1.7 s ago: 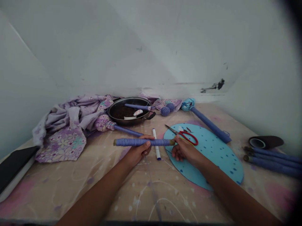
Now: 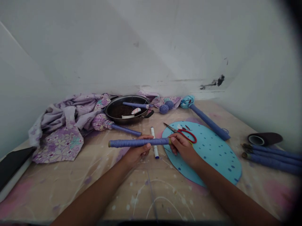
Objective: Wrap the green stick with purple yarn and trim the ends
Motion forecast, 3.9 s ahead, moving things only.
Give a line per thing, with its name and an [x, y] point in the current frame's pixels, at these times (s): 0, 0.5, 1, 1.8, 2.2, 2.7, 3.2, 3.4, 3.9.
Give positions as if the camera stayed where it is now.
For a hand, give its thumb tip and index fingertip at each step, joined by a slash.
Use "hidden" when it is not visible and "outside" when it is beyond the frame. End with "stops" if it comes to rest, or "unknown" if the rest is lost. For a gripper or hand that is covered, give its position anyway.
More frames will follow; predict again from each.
green stick wrapped in purple yarn: [140, 143] [140, 144] [138, 143] [145, 137] [147, 140] [147, 139] [150, 138] [148, 140] [146, 140]
left hand: [150, 144]/[152, 138] [148, 143]/[154, 139] [150, 145]/[153, 138] [145, 140]/[149, 132] [145, 141]/[152, 135] [145, 139]/[151, 133] [144, 139]/[150, 132] [146, 141]/[152, 133] [147, 142]/[153, 136]
right hand: [170, 137]/[170, 140] [166, 142]/[167, 141] [167, 140]/[168, 141] [174, 134]/[171, 136] [172, 140]/[173, 133] [172, 134]/[171, 135] [179, 131]/[175, 131] [173, 134]/[172, 138] [172, 136]/[169, 136]

